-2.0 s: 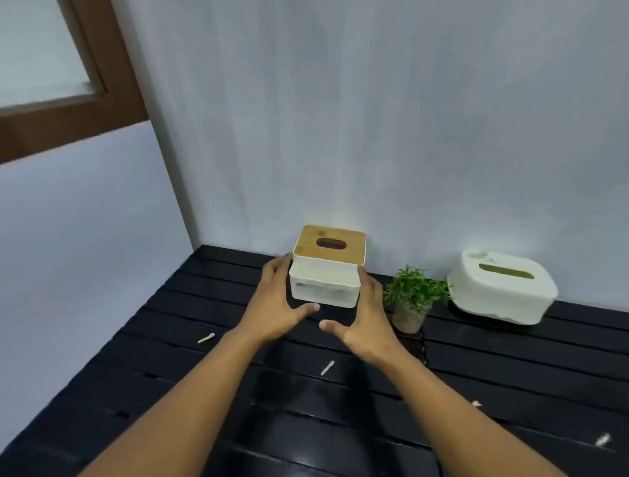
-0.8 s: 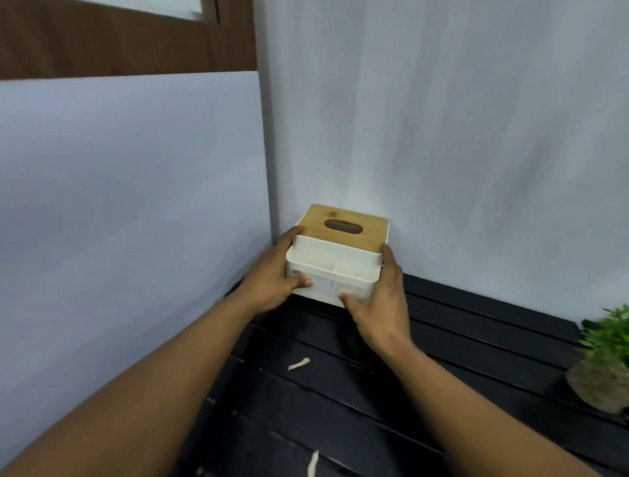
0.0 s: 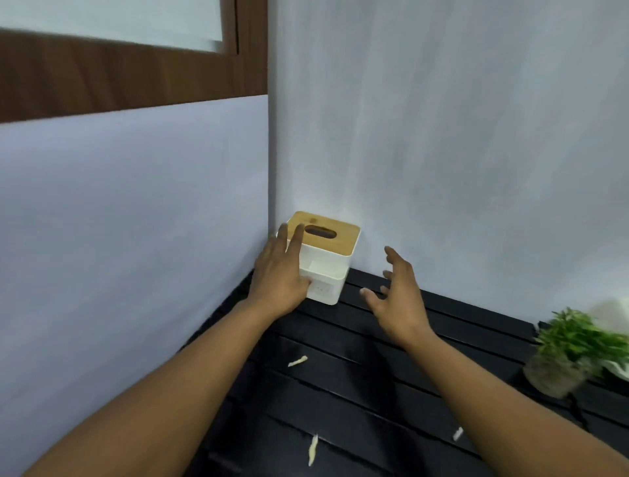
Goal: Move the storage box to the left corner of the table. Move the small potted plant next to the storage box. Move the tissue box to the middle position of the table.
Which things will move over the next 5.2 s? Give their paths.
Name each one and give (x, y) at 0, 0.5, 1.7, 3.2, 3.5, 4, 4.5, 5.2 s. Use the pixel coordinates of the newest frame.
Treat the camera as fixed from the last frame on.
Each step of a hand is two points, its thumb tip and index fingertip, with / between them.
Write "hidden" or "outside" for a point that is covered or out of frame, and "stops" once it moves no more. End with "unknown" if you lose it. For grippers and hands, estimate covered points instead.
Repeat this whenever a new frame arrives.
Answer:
white storage box with wooden lid: (321, 256) (308, 252) stops
small potted plant: (568, 354) (568, 354) (391, 287) (381, 289) stops
rounded white tissue box: (616, 334) (616, 334) (616, 334) (614, 341) (586, 320) (471, 300) (475, 301) (494, 308)
left hand: (307, 276)/(298, 222) (449, 365)/(441, 317) (380, 353)/(355, 312) outside outside/(622, 298) (468, 316)/(460, 271) (464, 318)/(452, 271) outside
right hand: (362, 288)/(387, 245) (578, 390)/(594, 385) (377, 306)/(401, 283) outside outside (516, 336)/(562, 296) (516, 347)/(555, 295) outside

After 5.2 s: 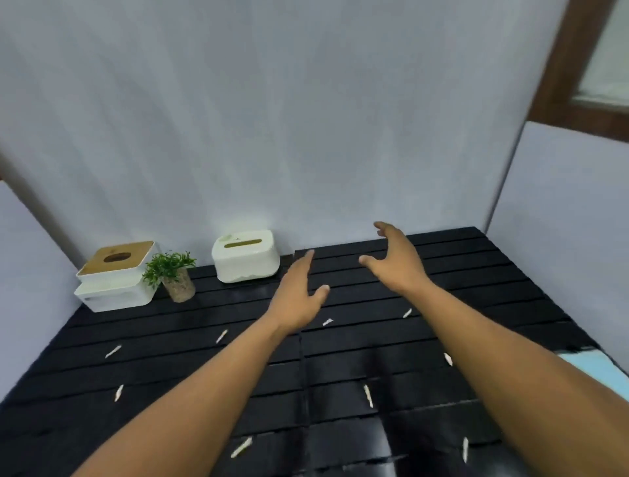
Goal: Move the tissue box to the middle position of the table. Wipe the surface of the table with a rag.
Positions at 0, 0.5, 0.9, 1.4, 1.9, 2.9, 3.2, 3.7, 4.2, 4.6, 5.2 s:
light blue rag: (599, 372) (599, 372) (581, 382) (467, 389) (492, 343) (448, 368) (492, 352) (410, 374) (411, 396) (411, 365) (425, 336)
left hand: (329, 283)/(311, 247) (458, 402)/(444, 360) (453, 418)/(436, 386) (429, 413)/(427, 391) (354, 426)/(346, 388) (349, 413)/(346, 374) (350, 411)/(345, 372) (345, 416)/(341, 375) (318, 417)/(315, 379) (302, 420)/(305, 378) (312, 339)/(311, 316)
right hand: (361, 255)/(376, 221) (567, 392)/(570, 355) (589, 414)/(582, 372) (481, 416)/(473, 381) (516, 362)/(511, 334) (449, 357)/(435, 336) (492, 370)/(485, 344) (424, 379)/(399, 354) (406, 423)/(399, 381) (418, 377)/(399, 345) (430, 343)/(417, 321)

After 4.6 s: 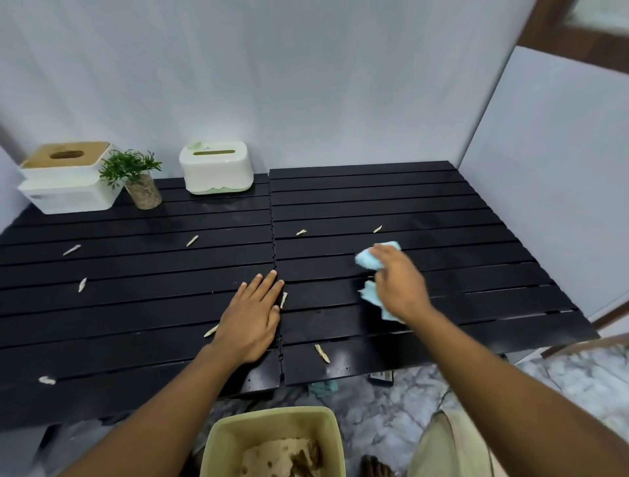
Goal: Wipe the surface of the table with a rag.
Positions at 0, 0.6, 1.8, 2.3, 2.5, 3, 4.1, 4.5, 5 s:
light blue rag: (377, 273) (393, 248) (376, 221) (301, 248) (324, 263) (333, 245) (373, 189) (322, 214) (298, 208)
left hand: (275, 304)/(279, 274) (288, 242)/(286, 225) (276, 247)/(275, 228) (275, 249)/(274, 227) (275, 249)/(274, 227) (275, 249)/(274, 228) (298, 216)/(295, 200) (282, 220)/(277, 203) (272, 227)/(270, 212)
right hand: (385, 274)/(371, 249) (398, 252)/(388, 233) (373, 221)/(373, 203) (311, 257)/(289, 242) (334, 267)/(310, 248) (330, 256)/(322, 231) (369, 190)/(368, 180) (321, 198)/(311, 183) (298, 214)/(289, 196)

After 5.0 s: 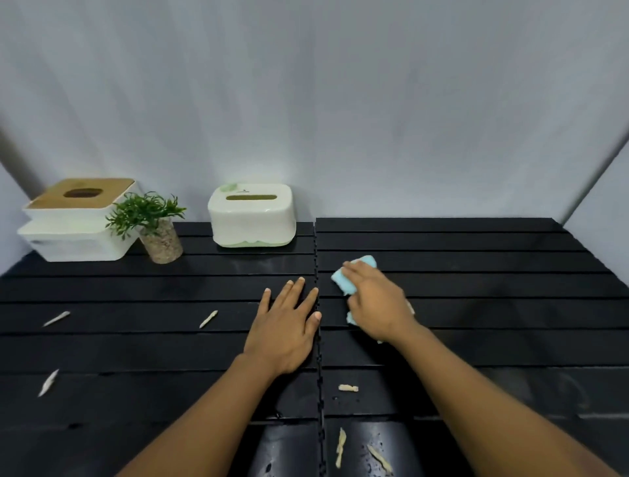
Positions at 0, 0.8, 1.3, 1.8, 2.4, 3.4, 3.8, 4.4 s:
light blue rag: (354, 281) (324, 317) (187, 387) (192, 357) (2, 323) (39, 313) (145, 313) (235, 270)
left hand: (319, 310)/(315, 283) (243, 363)/(245, 326) (153, 363)/(163, 320) (206, 371)/(216, 329) (2, 325)/(33, 293) (24, 308)/(52, 274) (140, 325)/(153, 291) (230, 267)/(247, 248)
right hand: (355, 291)/(343, 262) (324, 315)/(306, 285) (204, 350)/(192, 312) (247, 331)/(245, 305) (218, 331)/(228, 294) (273, 316)/(275, 286) (297, 315)/(300, 283) (315, 304)/(319, 275)

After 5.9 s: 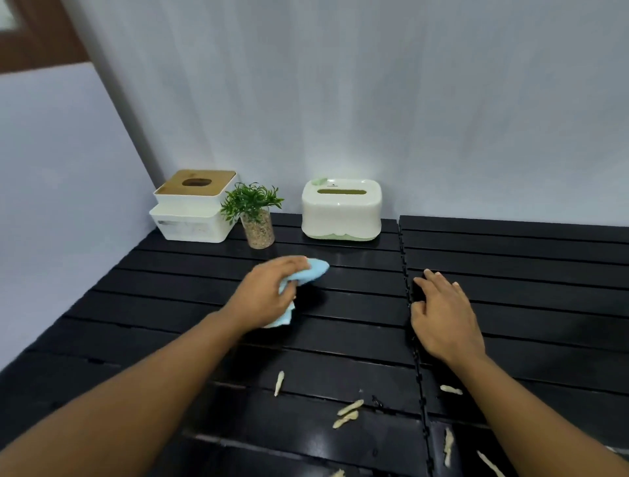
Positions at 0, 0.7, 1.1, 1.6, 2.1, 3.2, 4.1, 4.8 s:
light blue rag: (298, 282) (93, 304) (161, 321) (38, 357) (140, 380) (252, 412) (211, 460) (203, 442)
left hand: (291, 280)/(308, 264) (87, 313)/(97, 294) (158, 345)/(174, 323) (23, 375)/(52, 348) (132, 408)/(162, 375) (243, 436)/(263, 398) outside/(231, 450) outside/(221, 445)
right hand: (419, 299)/(418, 275) (400, 307)/(408, 282) (299, 312)/(298, 286) (200, 344)/(204, 304) (233, 375)/(232, 341) (383, 411)/(377, 354) outside/(372, 457) outside/(372, 453)

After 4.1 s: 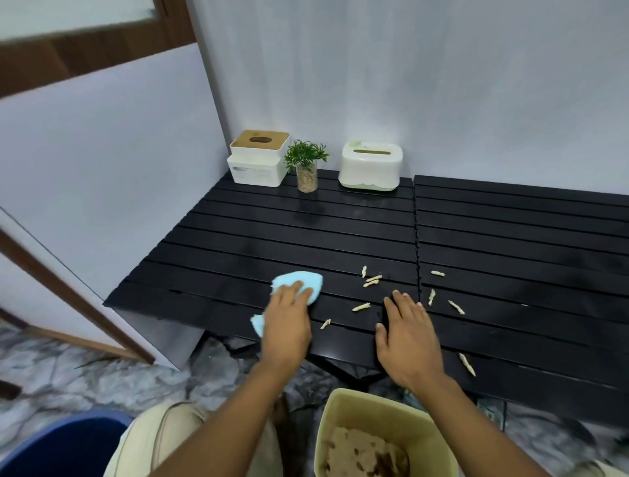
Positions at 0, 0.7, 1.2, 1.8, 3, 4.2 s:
light blue rag: (295, 292) (290, 283) (195, 256) (294, 266) (409, 258) (428, 242)
left hand: (298, 309)/(305, 290) (293, 301)/(298, 288) (182, 266)/(191, 253) (292, 280)/(299, 262) (397, 257)/(406, 247) (373, 258)/(367, 238)
right hand: (379, 320)/(387, 296) (376, 323)/(387, 293) (377, 322)/(387, 293) (374, 321)/(384, 292) (517, 331)/(519, 306) (430, 236)/(417, 223)

